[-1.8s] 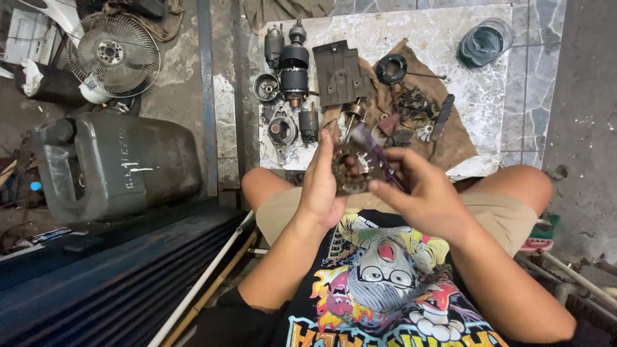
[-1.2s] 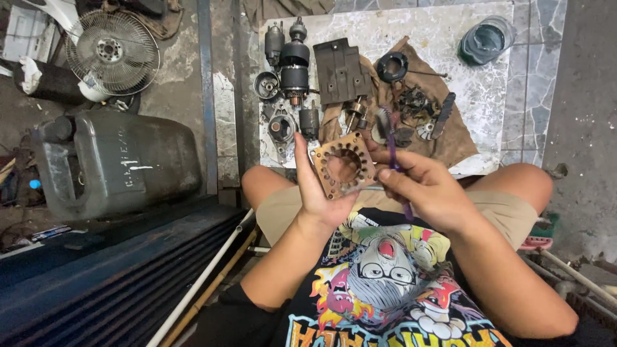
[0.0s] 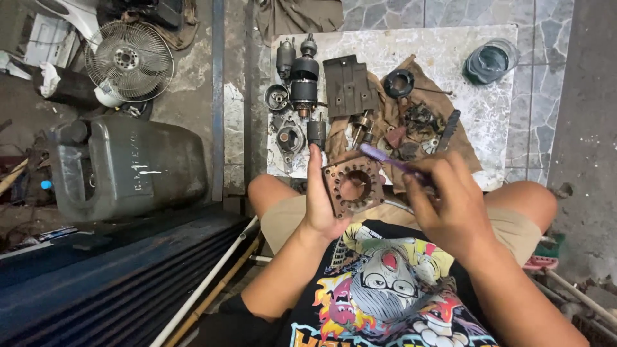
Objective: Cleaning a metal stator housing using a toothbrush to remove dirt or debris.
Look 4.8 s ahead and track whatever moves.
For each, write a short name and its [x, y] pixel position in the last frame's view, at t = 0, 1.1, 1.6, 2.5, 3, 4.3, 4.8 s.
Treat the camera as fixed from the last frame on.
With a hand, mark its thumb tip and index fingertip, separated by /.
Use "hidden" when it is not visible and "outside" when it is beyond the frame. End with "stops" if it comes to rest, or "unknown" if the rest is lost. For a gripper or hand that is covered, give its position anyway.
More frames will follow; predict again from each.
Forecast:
square metal stator housing: [354, 186] [352, 181] [376, 177] [348, 183] [347, 183] [351, 183] [350, 177]
purple toothbrush: [400, 166] [377, 179] [410, 174] [407, 158] [381, 194] [381, 192] [412, 175]
left hand: [307, 149]/[362, 152] [332, 147]/[365, 157] [348, 160]/[373, 160] [313, 154]/[358, 150] [315, 156]/[359, 149] [318, 156]/[360, 157] [312, 152]/[354, 140]
right hand: [407, 177]/[410, 163] [359, 205]/[363, 185] [399, 183]/[389, 173] [397, 178]/[403, 151] [393, 203]/[390, 198] [398, 211]/[389, 191] [424, 199]/[424, 184]

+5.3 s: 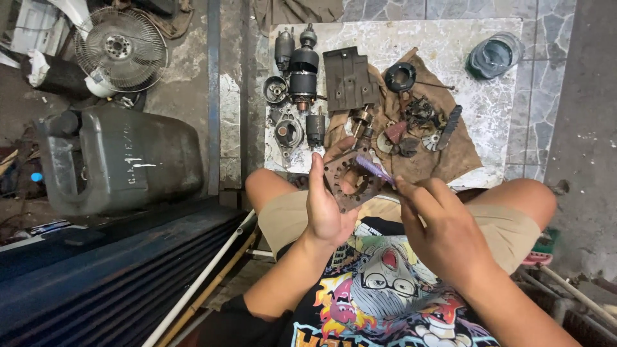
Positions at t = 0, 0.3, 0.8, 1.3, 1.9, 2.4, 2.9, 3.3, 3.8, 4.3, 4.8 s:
square metal stator housing: [353, 178] [346, 175] [348, 175] [351, 176] [341, 171] [344, 174] [354, 172] [368, 170] [367, 168] [368, 180] [368, 173]
purple toothbrush: [390, 180] [421, 171] [430, 173] [391, 194] [423, 173] [382, 199] [408, 168] [396, 174] [410, 163] [408, 160] [412, 167]
left hand: [312, 155]/[350, 141] [308, 149]/[347, 135] [313, 146]/[355, 140] [318, 148]/[357, 141] [300, 143]/[341, 130] [298, 145]/[345, 134] [316, 143]/[357, 128] [345, 152]/[355, 132] [397, 203]/[371, 151] [375, 211]/[361, 150] [380, 198]/[363, 146]
right hand: [405, 197]/[397, 187] [432, 197]/[434, 180] [443, 196]/[447, 184] [407, 215]/[398, 196] [432, 190]/[436, 178] [396, 216]/[387, 201] [385, 202]/[402, 158] [372, 194]/[382, 154] [383, 206]/[399, 150] [427, 176]/[418, 153] [391, 195]/[397, 172]

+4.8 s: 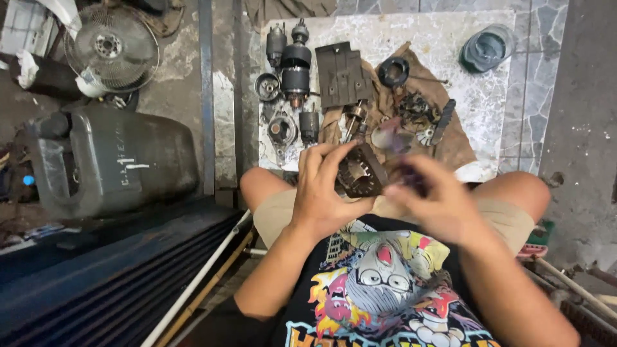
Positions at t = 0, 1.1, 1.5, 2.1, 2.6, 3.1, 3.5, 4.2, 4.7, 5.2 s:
square metal stator housing: [361, 171] [348, 165] [341, 169] [346, 171] [353, 156] [347, 154] [344, 143] [339, 137] [339, 135] [346, 144]
purple toothbrush: [405, 164] [413, 140] [374, 172] [377, 165] [415, 148] [381, 185] [380, 188] [379, 183] [385, 183] [430, 150]
left hand: [373, 196]/[355, 144] [321, 158]/[339, 157] [318, 160]/[335, 156] [316, 167]/[343, 155] [344, 177]/[332, 159] [340, 170]/[327, 161] [333, 163]/[320, 153] [327, 159]/[313, 150] [327, 157]/[314, 147] [327, 163]/[325, 146]
right hand: [385, 193]/[390, 169] [418, 158]/[414, 142] [382, 183]/[377, 170] [362, 184]/[367, 161] [414, 164]/[405, 137] [386, 204]/[385, 209] [390, 207]/[389, 206] [383, 200]/[387, 202] [389, 203]/[388, 193] [426, 176]/[423, 153]

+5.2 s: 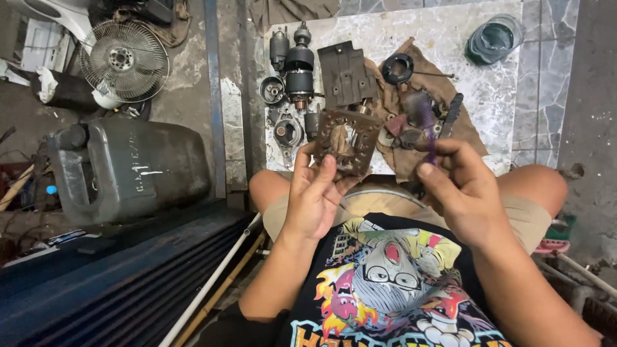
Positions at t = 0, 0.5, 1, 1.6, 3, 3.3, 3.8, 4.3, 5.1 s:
square metal stator housing: [346, 143] [376, 154] [369, 152] [353, 167] [367, 172] [346, 168] [363, 185] [360, 177] [336, 171]
purple toothbrush: [430, 145] [429, 139] [400, 155] [419, 150] [397, 163] [416, 163] [408, 153] [390, 160] [392, 156]
left hand: [328, 162]/[325, 146] [349, 164]/[346, 150] [386, 180]/[354, 135] [371, 199]/[348, 137] [373, 201]/[365, 158] [357, 201]/[335, 148] [367, 220]/[356, 156] [364, 204]/[352, 145] [356, 181]/[347, 146]
right hand: [427, 171]/[424, 148] [403, 160]/[408, 142] [373, 174]/[386, 158] [389, 192]/[396, 155] [373, 208]/[375, 147] [418, 181]/[411, 160] [425, 169]/[418, 154] [383, 198]/[383, 169] [390, 179]/[388, 150]

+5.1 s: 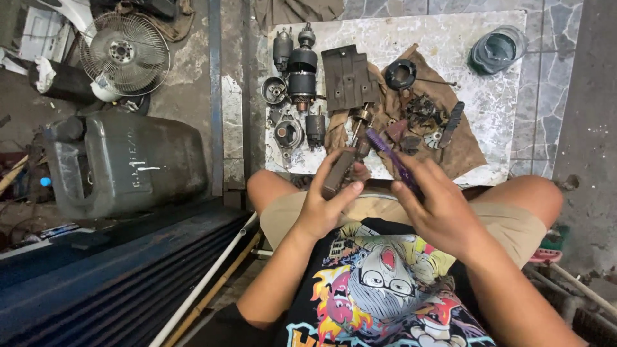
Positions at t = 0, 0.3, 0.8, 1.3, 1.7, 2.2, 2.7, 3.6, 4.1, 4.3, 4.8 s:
square metal stator housing: [340, 174] [347, 184] [342, 188] [348, 186] [361, 177] [369, 175] [369, 170] [378, 182] [380, 200] [381, 204] [366, 180]
purple toothbrush: [397, 162] [376, 192] [381, 187] [415, 157] [396, 169] [409, 165] [421, 160] [408, 166] [420, 178] [422, 182] [412, 165]
left hand: [360, 186]/[353, 150] [366, 194]/[358, 157] [358, 196]/[357, 157] [361, 200]/[351, 142] [372, 218]/[354, 139] [348, 174]/[351, 161] [351, 168]/[355, 155] [389, 220]/[374, 152] [389, 247]/[379, 165] [387, 250]/[379, 168] [372, 192]/[362, 149]
right hand: [395, 185]/[393, 156] [390, 209]/[376, 201] [398, 211]/[386, 202] [395, 178]/[391, 161] [372, 184]/[377, 173] [389, 181]/[393, 166] [390, 176]/[398, 165] [382, 223]/[388, 166] [382, 244]/[384, 170] [386, 246]/[386, 174] [393, 196]/[382, 160]

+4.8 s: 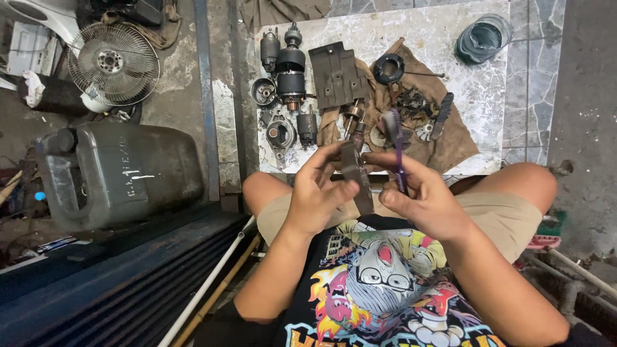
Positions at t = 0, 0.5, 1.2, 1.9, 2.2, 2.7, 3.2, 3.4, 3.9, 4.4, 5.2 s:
square metal stator housing: [355, 176] [362, 168] [334, 173] [340, 173] [336, 177] [333, 184] [362, 186] [367, 186] [343, 187] [337, 184] [332, 171]
purple toothbrush: [399, 159] [401, 154] [420, 155] [404, 159] [400, 168] [417, 150] [420, 164] [425, 170] [407, 168] [403, 173] [412, 155]
left hand: [360, 188]/[350, 146] [372, 190]/[355, 145] [317, 177]/[346, 141] [301, 155]/[355, 157] [299, 161]/[354, 165] [319, 176]/[344, 165] [362, 200]/[358, 171] [368, 202]/[360, 174] [359, 194]/[353, 169] [351, 192]/[341, 164] [322, 168]/[328, 157]
right hand: [382, 191]/[370, 155] [373, 194]/[371, 157] [390, 186]/[383, 153] [412, 179]/[412, 162] [399, 178]/[402, 167] [398, 183]/[401, 158] [377, 198]/[386, 177] [382, 194]/[389, 173] [411, 188]/[398, 159] [411, 198]/[405, 173] [414, 182]/[408, 165]

